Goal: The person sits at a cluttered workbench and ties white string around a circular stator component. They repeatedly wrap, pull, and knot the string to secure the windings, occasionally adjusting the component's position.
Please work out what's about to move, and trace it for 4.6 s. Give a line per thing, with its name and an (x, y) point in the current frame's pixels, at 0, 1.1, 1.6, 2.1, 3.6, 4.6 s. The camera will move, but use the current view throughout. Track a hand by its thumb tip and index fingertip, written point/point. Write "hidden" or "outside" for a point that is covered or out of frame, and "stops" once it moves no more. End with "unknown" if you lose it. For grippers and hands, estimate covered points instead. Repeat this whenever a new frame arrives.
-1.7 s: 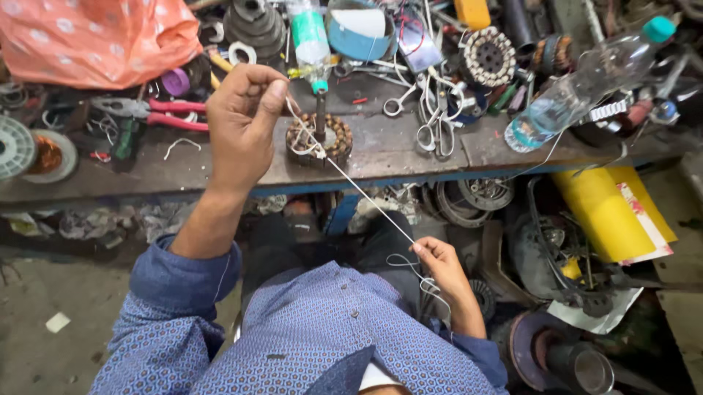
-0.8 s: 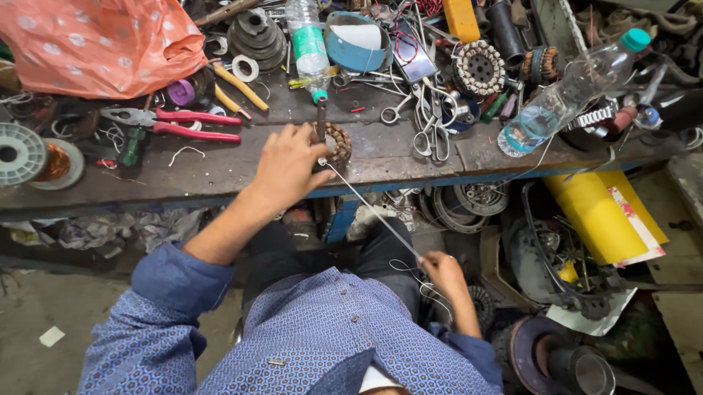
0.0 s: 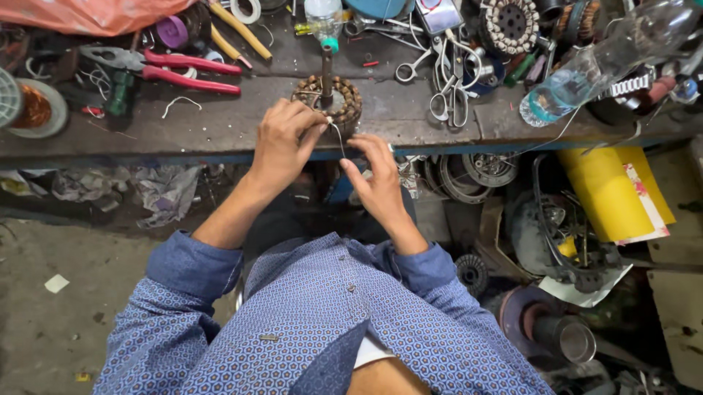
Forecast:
copper-wound stator with shaft: (328, 103) (353, 99) (362, 96) (386, 104) stops
left hand: (323, 129)/(322, 122) (329, 118)/(330, 102) (332, 118)/(334, 113) (320, 107)/(321, 95) (313, 79)/(307, 54) (337, 77)/(373, 38)
right hand: (344, 162)/(352, 142) (350, 140)/(353, 143) (347, 143)/(350, 145) (348, 147)/(353, 149) (348, 154)/(354, 155) (360, 155)/(357, 157)

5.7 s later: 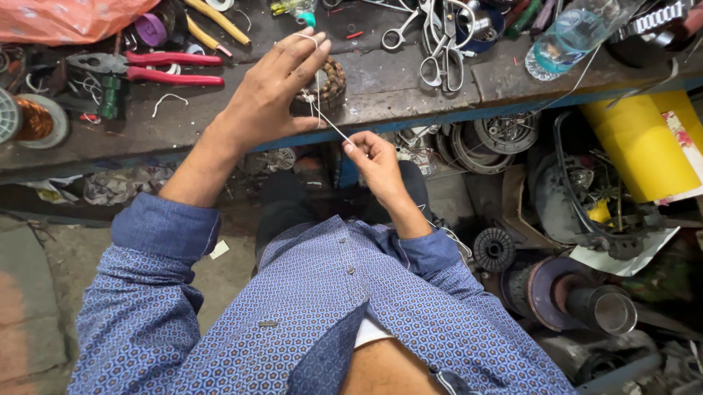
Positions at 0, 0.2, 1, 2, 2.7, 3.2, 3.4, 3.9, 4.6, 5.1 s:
white string: (332, 125) (333, 123) (336, 122) (345, 120) (344, 115) (349, 115) (347, 115) (347, 122) (353, 123) (358, 124)
left hand: (318, 126)/(328, 43) (315, 131)/(313, 46) (298, 112)/(312, 87) (267, 81)/(245, 82) (268, 125)/(276, 113) (279, 139)/(252, 137) (267, 109)/(245, 120) (262, 133)/(247, 132) (264, 138)/(249, 134) (293, 46)/(288, 49)
right hand: (348, 147)/(346, 148) (365, 142)/(357, 141) (365, 143)/(358, 142) (387, 147)/(378, 147) (396, 138)/(386, 140) (403, 139)/(394, 140) (403, 140)/(394, 142) (404, 144)/(396, 145) (413, 151)/(405, 153) (417, 154)/(409, 157)

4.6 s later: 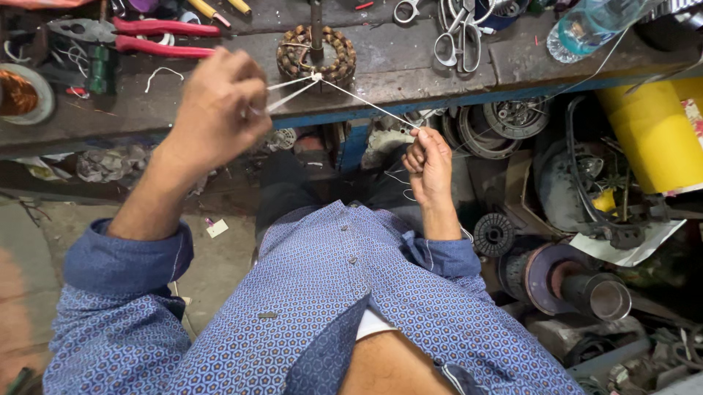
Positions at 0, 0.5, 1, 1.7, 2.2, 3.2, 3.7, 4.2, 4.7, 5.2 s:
copper-wound stator with shaft: (316, 57) (316, 57) (336, 57) (337, 54) (337, 49) (330, 50) (314, 53) (312, 57) (309, 60) (308, 61)
white string: (362, 101) (368, 102) (373, 118) (404, 107) (419, 110) (437, 134) (421, 126) (417, 139) (411, 138) (409, 143)
left hand: (265, 114)/(249, 110) (301, 10)/(294, 13) (351, 80)/(349, 38) (343, 32)/(331, 34) (335, 56)/(326, 47) (320, 83)/(331, 69) (305, 82)/(309, 71) (311, 94)/(308, 86) (303, 103)/(307, 94) (311, 103)/(308, 96)
right hand: (424, 133)/(415, 135) (427, 137)/(418, 140) (411, 151)/(406, 157) (486, 144)/(480, 149) (526, 151)/(518, 155) (556, 167)/(545, 169) (540, 167)/(530, 170) (531, 167)/(522, 170) (520, 170)/(512, 171) (497, 185)/(491, 187)

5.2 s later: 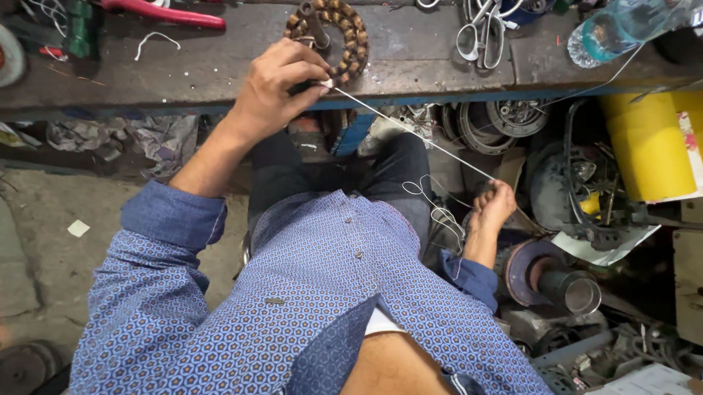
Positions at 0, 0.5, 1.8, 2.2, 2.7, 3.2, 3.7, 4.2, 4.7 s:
white string: (417, 136) (421, 154) (396, 148) (382, 148) (380, 148) (377, 145) (377, 154) (357, 151) (413, 115)
left hand: (323, 88)/(321, 80) (328, 96)/(338, 83) (335, 89)/(337, 78) (330, 98)/(349, 78) (340, 109)/(342, 81) (331, 94)/(342, 73) (325, 136)/(338, 78) (288, 61)/(265, 4) (289, 68)/(264, 14)
right hand: (498, 182)/(492, 185) (515, 205)/(509, 209) (464, 180)/(464, 189) (437, 181)/(439, 190) (433, 178)/(435, 186) (404, 171)/(407, 184) (404, 173)/(406, 185) (398, 169)/(403, 179) (529, 75)/(514, 83)

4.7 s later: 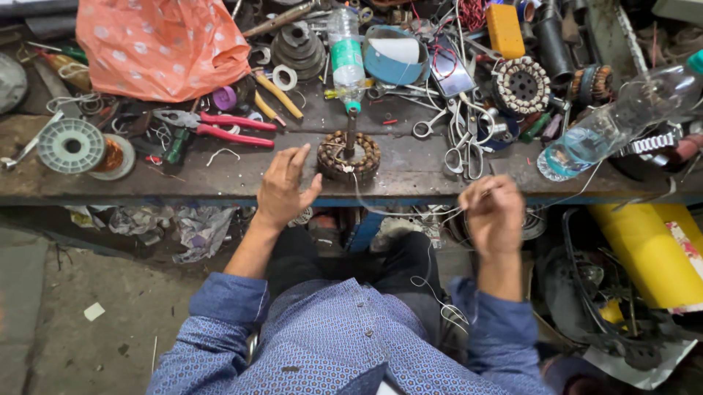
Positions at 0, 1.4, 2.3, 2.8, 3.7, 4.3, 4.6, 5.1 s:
white string: (412, 214) (353, 227) (357, 226) (358, 228) (369, 229) (367, 218) (362, 215) (366, 221)
left hand: (318, 176)/(307, 143) (311, 170)/(305, 166) (309, 165)/(304, 155) (316, 173)/(294, 153) (302, 175)/(291, 180) (133, 118)/(10, 82) unknown
right hand: (498, 189)/(488, 194) (394, 240)/(378, 237) (399, 236)/(381, 234) (404, 242)/(385, 240) (390, 236)/(395, 249) stops

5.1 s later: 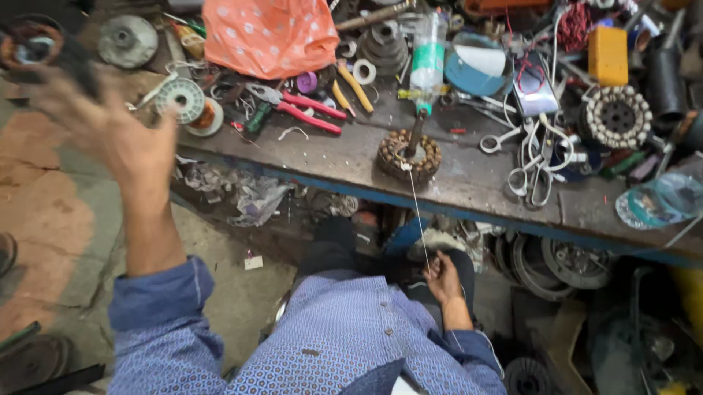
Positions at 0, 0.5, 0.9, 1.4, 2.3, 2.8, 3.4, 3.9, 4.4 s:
white string: (420, 224) (421, 228) (407, 225) (400, 233) (428, 255) (435, 273) (402, 208) (408, 235) (382, 259)
left hand: (175, 108)/(108, 62) (337, 200)/(341, 220) (389, 294)/(362, 287) (388, 287)/(386, 266) (328, 226)/(326, 228) (368, 327)/(399, 303) (418, 275)/(423, 255) (317, 190)/(311, 201) (250, 166)/(234, 165)
right hand: (439, 245)/(440, 259) (438, 247)/(438, 260) (426, 245)/(423, 252) (395, 267)/(391, 266) (546, 296)/(543, 307) (503, 301)/(496, 303) (412, 278)/(406, 278) (530, 294)/(524, 295) (556, 289)/(555, 283)

